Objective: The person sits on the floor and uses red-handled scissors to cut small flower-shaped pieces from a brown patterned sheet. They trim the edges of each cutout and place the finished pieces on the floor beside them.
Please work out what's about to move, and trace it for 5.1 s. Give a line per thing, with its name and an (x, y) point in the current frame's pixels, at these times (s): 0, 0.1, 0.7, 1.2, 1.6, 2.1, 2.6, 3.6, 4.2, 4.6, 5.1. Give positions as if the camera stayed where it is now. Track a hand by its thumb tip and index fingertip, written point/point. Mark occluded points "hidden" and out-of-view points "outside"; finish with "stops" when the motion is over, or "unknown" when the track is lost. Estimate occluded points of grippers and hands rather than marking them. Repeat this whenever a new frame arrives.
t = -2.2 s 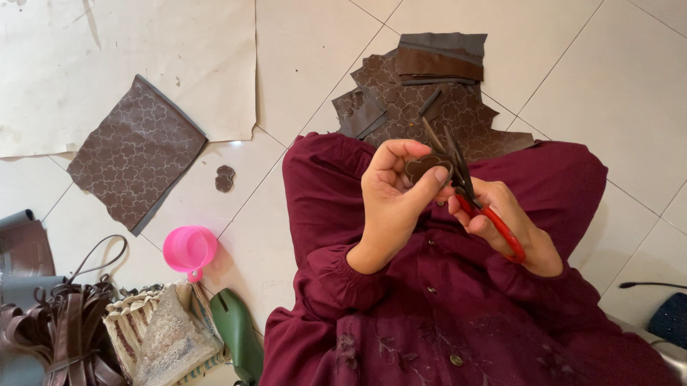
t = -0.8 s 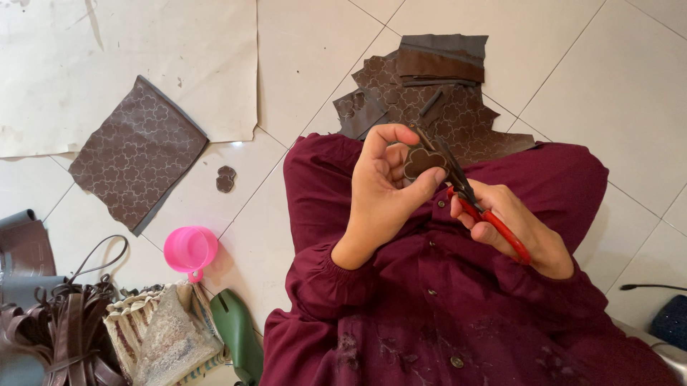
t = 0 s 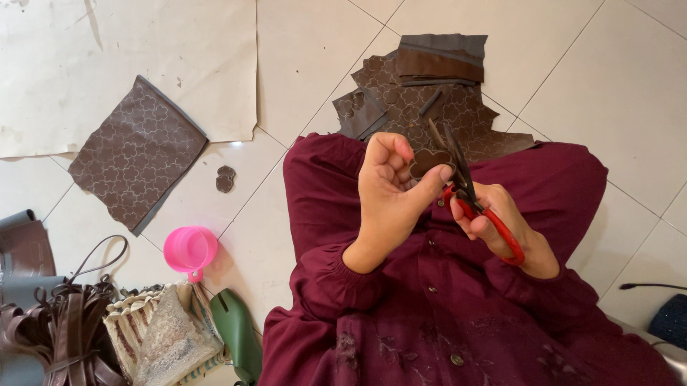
red-handled scissors: (467, 193) (467, 192) (487, 180) (516, 160) (518, 162) (502, 169) (474, 190) (466, 197) (467, 200) (467, 201) (480, 186)
small brown flower cutout: (430, 164) (430, 163) (433, 159) (462, 179) (465, 175) (455, 173) (436, 175) (432, 180) (431, 182) (432, 183) (433, 172)
left hand: (442, 168)/(408, 153) (442, 168)/(408, 153) (437, 171)/(410, 145) (448, 176)/(456, 149) (447, 170)/(458, 162) (445, 174)/(448, 160) (439, 177)/(435, 141) (437, 180)/(409, 142) (434, 181)/(408, 143) (435, 182)/(409, 142) (432, 171)/(415, 134)
right hand: (483, 225)/(463, 218) (484, 225)/(464, 219) (496, 215)/(464, 195) (482, 183)/(475, 175) (481, 184)/(474, 179) (471, 190)/(465, 188) (470, 218)/(457, 200) (478, 233)/(465, 225) (477, 235)/(470, 229) (477, 232)/(476, 231) (463, 213)/(455, 195)

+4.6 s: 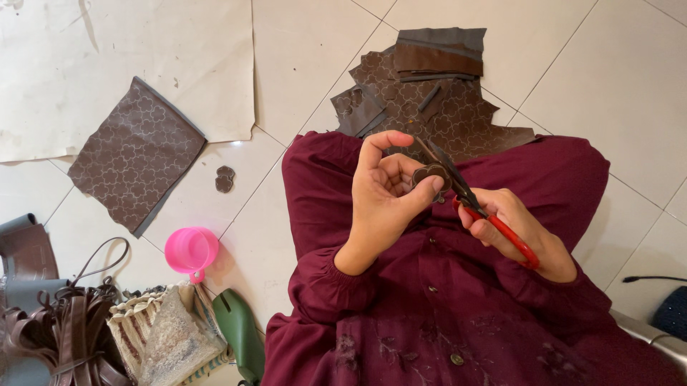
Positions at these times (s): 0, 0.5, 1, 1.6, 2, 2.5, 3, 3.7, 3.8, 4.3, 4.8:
red-handled scissors: (468, 197) (481, 182) (509, 138) (500, 143) (491, 137) (478, 155) (456, 186) (454, 185) (454, 186) (453, 182) (469, 168)
small brown flower cutout: (432, 180) (432, 169) (458, 174) (451, 165) (442, 155) (431, 160) (430, 161) (428, 161) (428, 161) (427, 157) (356, 122)
left hand: (435, 180)/(408, 140) (432, 168)/(414, 131) (448, 181)/(452, 152) (413, 152)/(446, 146) (424, 150)/(438, 142) (435, 166)/(436, 155) (434, 168)/(428, 160) (433, 166)/(426, 160) (432, 166)/(425, 160) (433, 163)/(425, 158) (362, 133)/(360, 125)
right hand: (478, 229)/(477, 227) (464, 210)/(456, 192) (476, 162)/(476, 156) (473, 167)/(473, 163) (465, 158)/(464, 157) (460, 177)/(453, 169) (459, 212)/(435, 201) (464, 216)/(433, 199) (462, 215)/(432, 198) (464, 210)/(431, 195) (475, 189)/(449, 188)

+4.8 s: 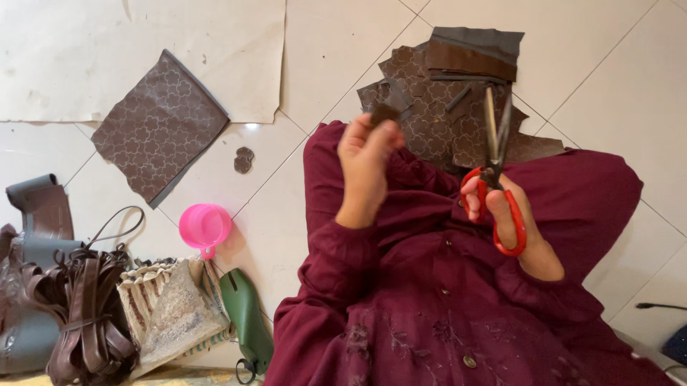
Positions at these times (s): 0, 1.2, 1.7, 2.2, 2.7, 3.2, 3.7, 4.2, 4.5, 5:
red-handled scissors: (493, 174) (549, 134) (519, 142) (574, 111) (578, 132) outside (492, 211) (487, 220) stops
small brown flower cutout: (384, 115) (245, 166) stops
brown flower-patterned sheet: (472, 133) (472, 133) (518, 74) (463, 73) (472, 108) (551, 97) (468, 108) (461, 111) (457, 111) (453, 117)
left hand: (387, 126)/(385, 119) (487, 161)/(459, 118) (439, 117)/(439, 91) (431, 153)/(431, 133) (480, 177)/(482, 146) (421, 158)/(436, 137) (440, 159)/(440, 137) (474, 184)/(471, 177) (478, 191)/(475, 193) (472, 194)/(470, 192)
right hand: (497, 195)/(469, 192) (550, 142)/(514, 154) (506, 142)/(493, 146) (521, 117)/(538, 116) (516, 144)/(524, 134) (603, 111)/(630, 100) (481, 237)/(472, 216) (485, 256)/(466, 232) (488, 258)/(466, 229) (497, 261)/(465, 235)

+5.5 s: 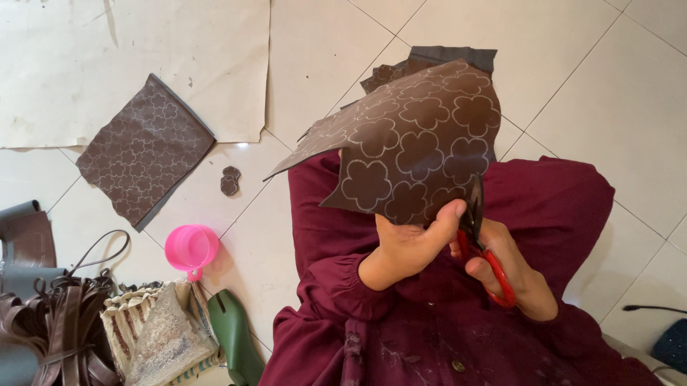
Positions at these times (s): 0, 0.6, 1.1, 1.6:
red-handled scissors: (474, 233) (477, 236) (485, 233) (497, 232)
brown flower-patterned sheet: (408, 135) (413, 144) (421, 149) (432, 155)
left hand: (459, 208)/(453, 204) (460, 216)/(456, 213) (462, 220)/(456, 213) (458, 224)/(453, 198)
right hand: (479, 270)/(453, 247) (481, 271)/(462, 248) (491, 269)/(472, 242) (512, 271)/(495, 246)

